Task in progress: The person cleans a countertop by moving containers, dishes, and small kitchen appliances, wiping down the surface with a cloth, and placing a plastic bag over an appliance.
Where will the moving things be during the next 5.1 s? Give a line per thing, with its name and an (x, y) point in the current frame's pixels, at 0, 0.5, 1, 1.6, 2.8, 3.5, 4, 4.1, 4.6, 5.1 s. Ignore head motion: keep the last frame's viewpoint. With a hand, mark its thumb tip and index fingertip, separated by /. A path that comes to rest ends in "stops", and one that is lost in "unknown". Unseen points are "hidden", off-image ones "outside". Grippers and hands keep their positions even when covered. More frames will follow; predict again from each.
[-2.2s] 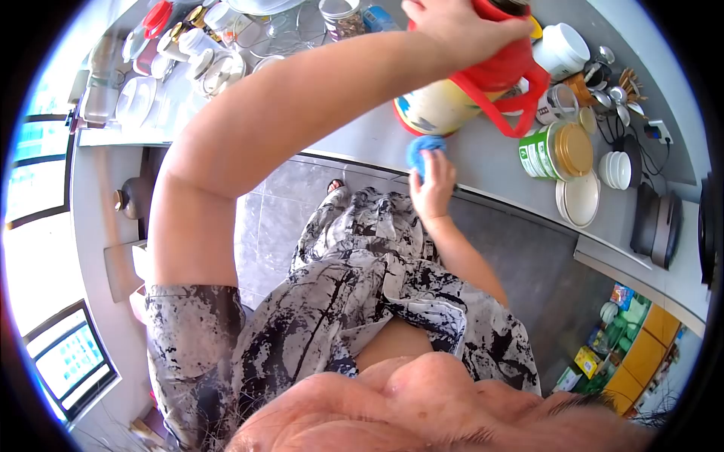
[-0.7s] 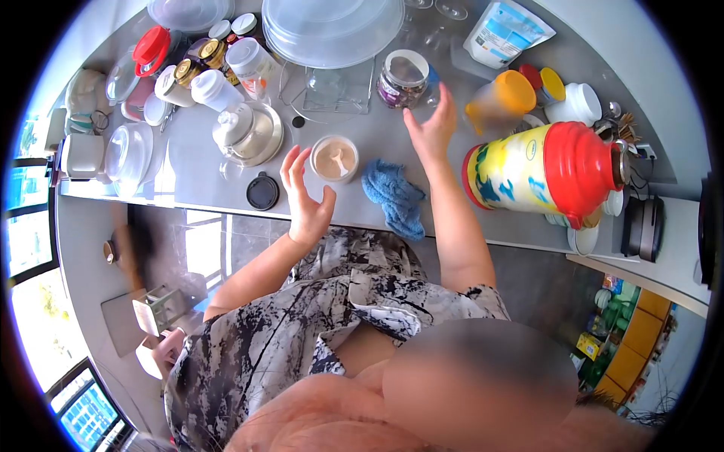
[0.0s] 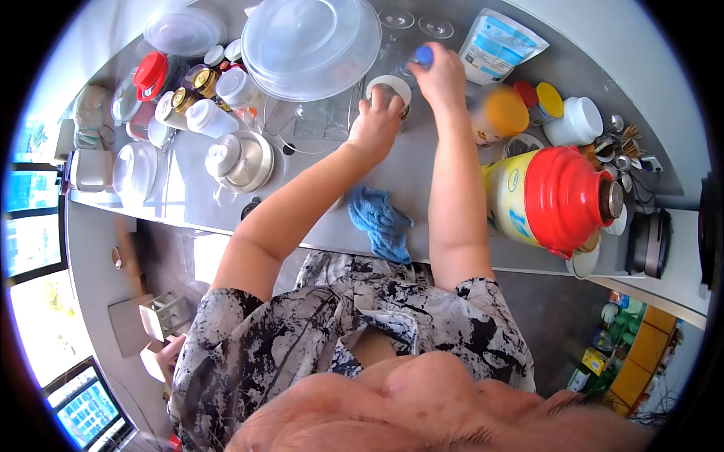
blue cloth: (380, 223) (380, 223) (423, 167) (372, 108) (390, 204) (295, 200) (276, 187) (264, 204) (372, 173) (380, 215)
open jar with white rim: (388, 98) (406, 94) (440, 89) (436, 84) stops
small bottle with blue cap: (421, 59) (402, 55) stops
clear tub of beige powder: hidden hidden hidden (319, 192) (397, 102) stops
round black lid: (250, 208) (250, 208) (250, 208) (250, 208) (250, 208) (253, 216) (240, 244) (240, 242) (267, 232) (318, 222)
left hand: (393, 130)/(395, 101) (416, 116)/(406, 93) (452, 110)/(438, 82) (339, 210)/(296, 172) (407, 151)/(375, 121) (268, 220)/(245, 207) (236, 238)/(243, 222) (239, 238)/(243, 223) (270, 242)/(261, 232) (315, 238)/(300, 223)
right hand: (409, 64)/(427, 44) (424, 110)/(433, 101) (418, 179)/(431, 158) (372, 117)/(371, 99) (378, 199)/(392, 175) (313, 218)/(300, 200) (289, 206)/(285, 188) (286, 219)/(276, 203) (376, 182)/(384, 164) (389, 234)/(387, 215)

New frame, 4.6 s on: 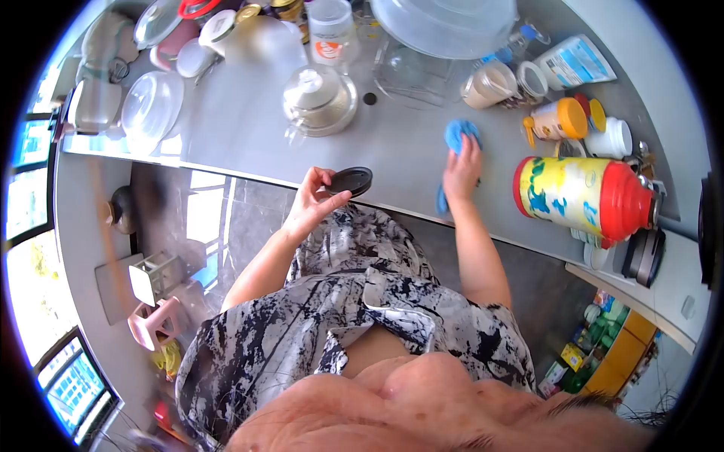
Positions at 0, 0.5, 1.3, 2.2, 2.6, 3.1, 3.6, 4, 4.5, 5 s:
blue cloth: (460, 140) (484, 186) (432, 161) (240, 117) (240, 117) (245, 105) (252, 37) (181, 102) (243, 45) (299, 34)
round black lid: (350, 182) (424, 180) (466, 108) (391, 90) stops
small black disc: (370, 98) (370, 98) (370, 98) (288, 81) (345, 80) (320, 32) stops
glass teapot: (319, 99) (319, 99) (319, 99) (245, 95) (244, 94) (236, 96) (183, 132) (158, 140) (163, 141) (172, 148)
left hand: (348, 195)/(330, 183) (407, 197)/(390, 177) (447, 133)/(445, 104) (191, 114)/(201, 128) (191, 115)/(194, 137) (191, 111)/(202, 126) (143, 153)/(156, 150) (127, 170)/(137, 169) (132, 167)/(144, 163) (146, 175)/(159, 172)
right hand: (450, 150)/(462, 134) (462, 205)/(468, 185) (420, 186)/(425, 158) (288, 94)/(294, 80) (349, 81)/(361, 84) (303, 142)/(297, 117) (286, 59)/(292, 39) (217, 132)/(209, 112) (287, 78)/(296, 54) (324, 44)/(332, 31)

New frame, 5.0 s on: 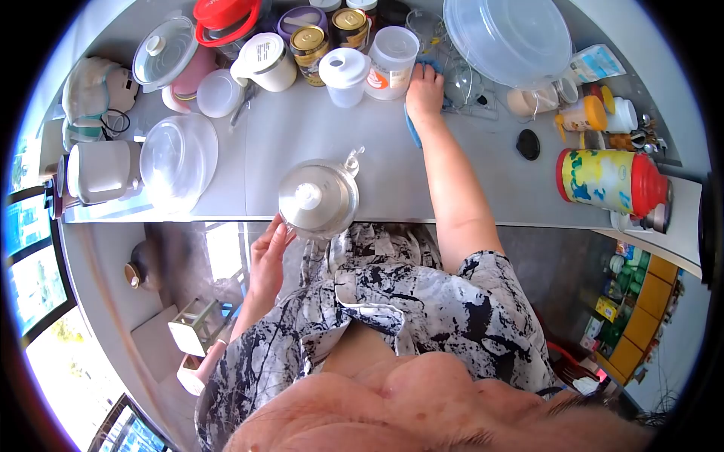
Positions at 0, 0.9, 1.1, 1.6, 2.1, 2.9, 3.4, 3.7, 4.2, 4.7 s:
blue cloth: (423, 81) (506, 179) (398, 175) (362, 189) (297, 173) (326, 181) (326, 181) (326, 181) (326, 181) (339, 169)
glass teapot: (318, 198) (328, 177) (330, 177) (405, 171) (438, 166) (483, 183) stops
small clear cup with white lid: (345, 76) (345, 76) (345, 76) (345, 76) (345, 76) (298, 86) (336, 102) (354, 86) (386, 51) (386, 51)
translucent container with orange label: (391, 62) (391, 62) (391, 62) (391, 62) (391, 62) (391, 62) (405, 65) (401, 56) (388, 47) (385, 46)
left hand: (278, 229)/(291, 223) (277, 200)/(291, 198) (276, 194)/(287, 195) (347, 179)/(362, 177) (409, 170)/(410, 171) (320, 110)/(282, 83) (351, 131)/(319, 96) (371, 118)/(344, 83) (363, 117)/(345, 88) (264, 178)/(266, 167)
right hand: (414, 80)/(418, 67) (493, 178)/(505, 167) (372, 190)/(372, 167) (346, 185)/(342, 173) (299, 198)/(290, 169) (328, 131)/(376, 93) (368, 84)/(430, 55) (355, 72)/(417, 38) (359, 62)/(419, 38) (370, 198)/(365, 175)

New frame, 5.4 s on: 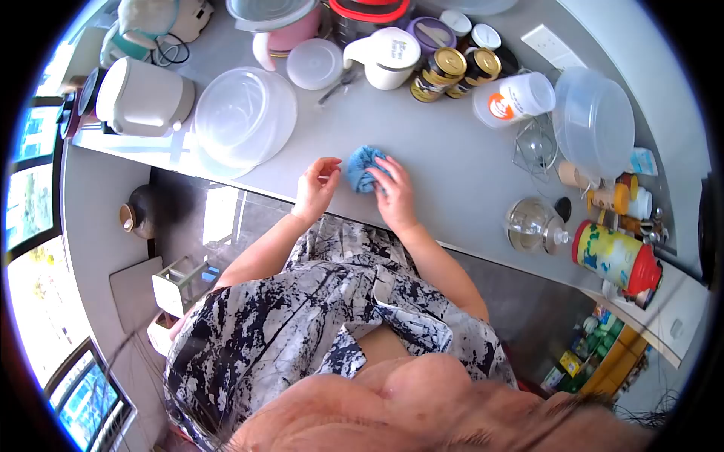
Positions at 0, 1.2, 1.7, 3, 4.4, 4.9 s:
blue cloth: (363, 168) (377, 163) (439, 167) (305, 112) (323, 124) (323, 124)
wrapped black plastic fork: (337, 86) (354, 116) (435, 112) (443, 116) stops
large clear plastic bowl: (243, 118) (243, 118) (243, 118) (243, 118) (279, 129) (418, 154)
large clear plastic lid: (226, 164) (226, 164) (226, 164) (226, 164) (267, 124) (300, 116)
left hand: (337, 170)/(338, 160) (335, 130)/(338, 121) (415, 127)/(421, 115) (205, 153)/(190, 148) (202, 139)/(241, 131) (228, 123)/(261, 118)
right hand: (378, 183)/(370, 168) (385, 187)/(371, 177) (431, 191)/(427, 173) (291, 128)/(297, 108) (308, 148)/(339, 119) (461, 190)/(437, 163)

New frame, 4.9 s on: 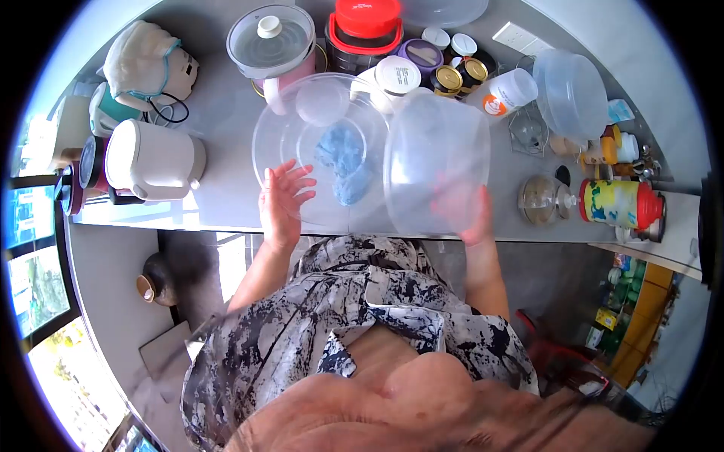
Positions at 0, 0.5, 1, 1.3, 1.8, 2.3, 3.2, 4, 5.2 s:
large clear plastic bowl: (437, 164) (511, 207) (642, 188) (636, 175) (590, 185) (579, 170) (569, 94) stops
large clear plastic lid: (328, 153) (375, 176) (430, 190) stops
large translucent plastic tub: (570, 94) (570, 94) (570, 94) (565, 93) (596, 92) (615, 90) (590, 89) (574, 90) (574, 88)
left hand: (267, 171)/(293, 161) (319, 169)/(341, 174) (498, 167)/(498, 146) (545, 93)/(521, 96) (565, 67)/(573, 76) (593, 60)/(600, 62) (554, 63)/(551, 44) (573, 64)/(543, 39) (388, 192)/(386, 182)
right hand: (482, 186)/(454, 168) (529, 247)/(498, 217) (647, 234)/(629, 204) (646, 217)/(631, 193) (617, 214)/(606, 200) (614, 180)/(599, 165) (625, 130)/(608, 115) (606, 124)/(600, 118) (474, 182)/(473, 175)

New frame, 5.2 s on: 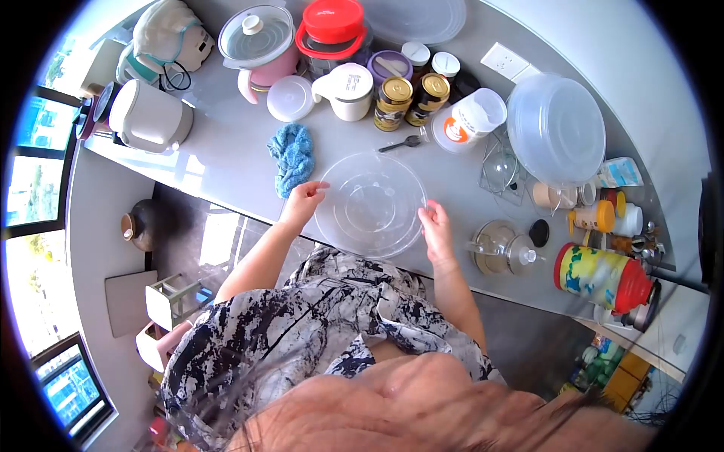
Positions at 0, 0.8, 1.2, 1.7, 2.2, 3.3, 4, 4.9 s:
blue cloth: (292, 157) (292, 157) (292, 157) (292, 157) (292, 157) (292, 157) (290, 159) (387, 148)
wrapped black plastic fork: (402, 144) (402, 144) (402, 144) (402, 144) (402, 144) (402, 144) (402, 144) (330, 142)
large clear plastic lid: (370, 205) outside (417, 4) (416, 3) outside (361, 2) hidden hidden
left hand: (323, 196)/(327, 187) (323, 25)/(306, 13) (323, 24)/(306, 11) (322, 25)/(305, 13) (325, 28)/(305, 12) outside (280, 125)/(282, 109) (310, 165)/(310, 160)
right hand: (419, 209)/(424, 203) outside (469, 27)/(485, 33) (460, 28)/(477, 32) (442, 16)/(458, 23) (415, 27)/(435, 19) (279, 163)/(286, 134) (368, 163)/(378, 146)

